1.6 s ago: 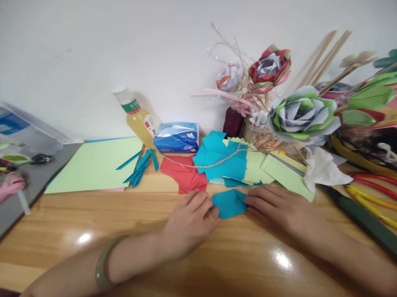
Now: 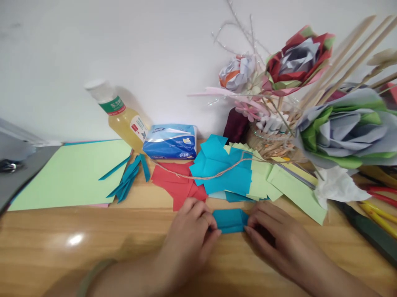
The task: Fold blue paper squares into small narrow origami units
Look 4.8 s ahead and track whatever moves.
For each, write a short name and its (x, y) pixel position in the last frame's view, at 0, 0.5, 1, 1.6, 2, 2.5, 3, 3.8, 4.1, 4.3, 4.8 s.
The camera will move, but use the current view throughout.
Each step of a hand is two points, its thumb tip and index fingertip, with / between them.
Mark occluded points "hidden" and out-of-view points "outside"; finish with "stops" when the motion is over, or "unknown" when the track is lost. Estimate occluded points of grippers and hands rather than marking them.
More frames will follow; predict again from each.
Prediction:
blue origami paper: (230, 221) (229, 221) (229, 221) (230, 221) (231, 219) (232, 223) (232, 222) (224, 227) (230, 224) stops
left hand: (216, 228)/(215, 234) (212, 226)/(213, 230) (211, 224)/(211, 230) (210, 224)/(213, 227) (223, 237)/(227, 232) (214, 250)/(217, 238) (220, 256)/(226, 240) (218, 233)/(223, 216) (226, 239)/(222, 226) (224, 239)/(223, 231) (223, 237)/(224, 224)
right hand: (249, 224)/(252, 234) (249, 224)/(253, 235) (247, 222)/(253, 233) (250, 223)/(250, 229) (259, 252)/(235, 239) (276, 250)/(251, 242) (260, 259)/(238, 247) (250, 240)/(228, 224) (251, 235)/(237, 219) (256, 242)/(244, 229) (251, 238)/(240, 225)

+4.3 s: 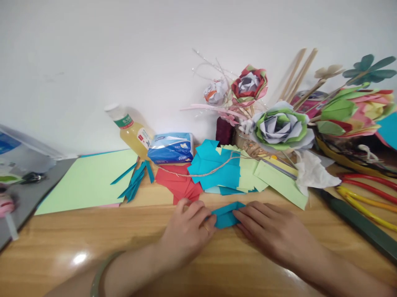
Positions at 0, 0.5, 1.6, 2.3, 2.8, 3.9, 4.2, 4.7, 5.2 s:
blue origami paper: (226, 215) (224, 215) (223, 213) (222, 213) (223, 213) (219, 213) (216, 211) (219, 214) (229, 213)
left hand: (218, 224)/(217, 219) (218, 224)/(219, 213) (210, 214)/(209, 220) (210, 213)/(209, 221) (208, 214)/(208, 218) (212, 240)/(217, 221) (209, 240)/(213, 220) (206, 241)/(210, 221) (213, 233)/(220, 223)
right hand: (244, 224)/(235, 216) (241, 222)/(233, 214) (238, 213)/(240, 220) (238, 212)/(239, 221) (237, 211)/(241, 220) (232, 240)/(224, 216) (226, 262)/(218, 220) (241, 282)/(235, 221) (246, 271)/(240, 218)

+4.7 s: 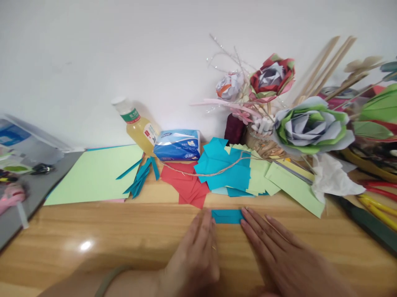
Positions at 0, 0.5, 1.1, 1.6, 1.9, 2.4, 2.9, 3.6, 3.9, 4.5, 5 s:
blue origami paper: (226, 216) (237, 217) (235, 239) (237, 236) (238, 236) (237, 237) (239, 232) (232, 227) (231, 226) (231, 227) (237, 226)
left hand: (212, 244)/(216, 223) (221, 237)/(228, 226) (232, 237)/(237, 226) (234, 250)/(238, 229) (234, 250)/(238, 229) (232, 250)/(238, 230) (237, 257)/(238, 231) (224, 239)/(223, 231) (221, 227)/(220, 231) (216, 219)/(218, 217) (224, 237)/(224, 229)
right hand: (250, 291)/(244, 226) (255, 278)/(249, 222) (251, 221)/(246, 226) (246, 219)/(247, 226) (247, 217)/(247, 224) (244, 217)/(248, 224) (251, 215)/(245, 219) (247, 233)/(240, 229) (245, 227)/(244, 232) (246, 219)/(247, 225) (254, 215)/(253, 226)

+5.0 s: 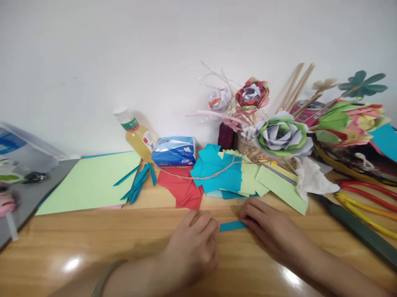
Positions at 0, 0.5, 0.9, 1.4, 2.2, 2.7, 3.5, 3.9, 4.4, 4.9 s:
blue origami paper: (231, 226) (230, 228) (230, 231) (230, 235) (231, 217) (228, 223) hidden hidden hidden hidden
blue origami paper: hidden hidden hidden hidden hidden hidden hidden hidden (223, 194) (225, 226)
pile of blue paper squares: (216, 172) (216, 172) (216, 172) (216, 172) (216, 172) (216, 172) (216, 172) (216, 172) (218, 171) (222, 186)
left hand: (219, 237)/(220, 230) (213, 224)/(213, 232) (225, 236)/(219, 240) (216, 232)/(218, 236) (221, 222)/(207, 233) (230, 231)/(224, 231) (183, 187)/(188, 177) (155, 174)/(150, 167) (214, 213)/(215, 203) (220, 230)/(220, 218)
right hand: (246, 215)/(245, 225) (242, 223)/(233, 219) (233, 238)/(230, 242) (237, 233)/(241, 242) (239, 224)/(231, 206) (230, 225)/(232, 235) (250, 202)/(242, 203) (244, 198)/(236, 186) (243, 206)/(231, 197) (250, 236)/(229, 228)

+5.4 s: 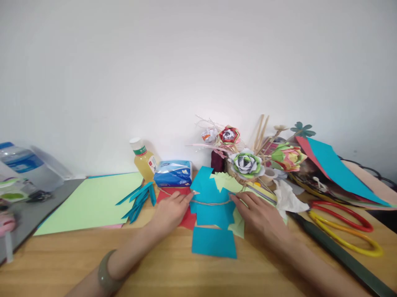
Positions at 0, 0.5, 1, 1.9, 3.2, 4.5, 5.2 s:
blue origami paper: (214, 243) (214, 243) (214, 243) (219, 246) (220, 237) (219, 249) (219, 250)
piece of brown twine: (212, 204) (244, 193) (276, 70) (256, 103) stops
left hand: (187, 202)/(193, 194) (198, 180)/(200, 179) (249, 88)/(246, 82) (207, 258)/(212, 244) (214, 251)/(214, 244) (200, 243)/(201, 251) (195, 248)/(196, 252)
right hand: (247, 207)/(230, 197) (309, 187)/(300, 185) (283, 112)/(286, 105) (275, 217)/(266, 215) (236, 251)/(225, 246) (230, 248)/(236, 255) (232, 246)/(241, 256)

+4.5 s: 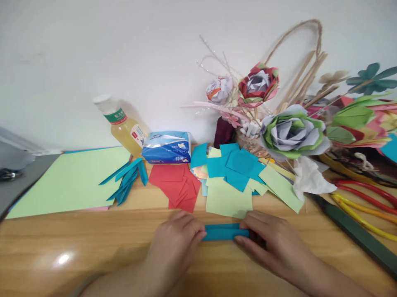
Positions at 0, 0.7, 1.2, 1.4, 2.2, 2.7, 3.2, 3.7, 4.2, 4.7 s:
blue origami paper: (223, 232) (222, 233) (219, 232) (220, 233) (222, 232) (223, 233) (222, 224) (220, 226) (221, 231) (221, 229)
left hand: (202, 229)/(203, 237) (195, 233)/(197, 238) (195, 233)/(197, 233) (194, 233)/(196, 232) (196, 228)/(196, 235) (198, 226)/(199, 237) (200, 234)/(204, 222) (201, 229)/(204, 236) (199, 228)/(197, 239) (198, 227)/(192, 238)
right hand: (237, 235)/(244, 241) (239, 232)/(249, 242) (239, 229)/(250, 241) (240, 232)/(249, 241) (242, 232)/(251, 245) (242, 233)/(249, 244) (250, 229)/(240, 228) (244, 226)/(241, 231) (241, 230)/(245, 236) (241, 225)/(248, 234)

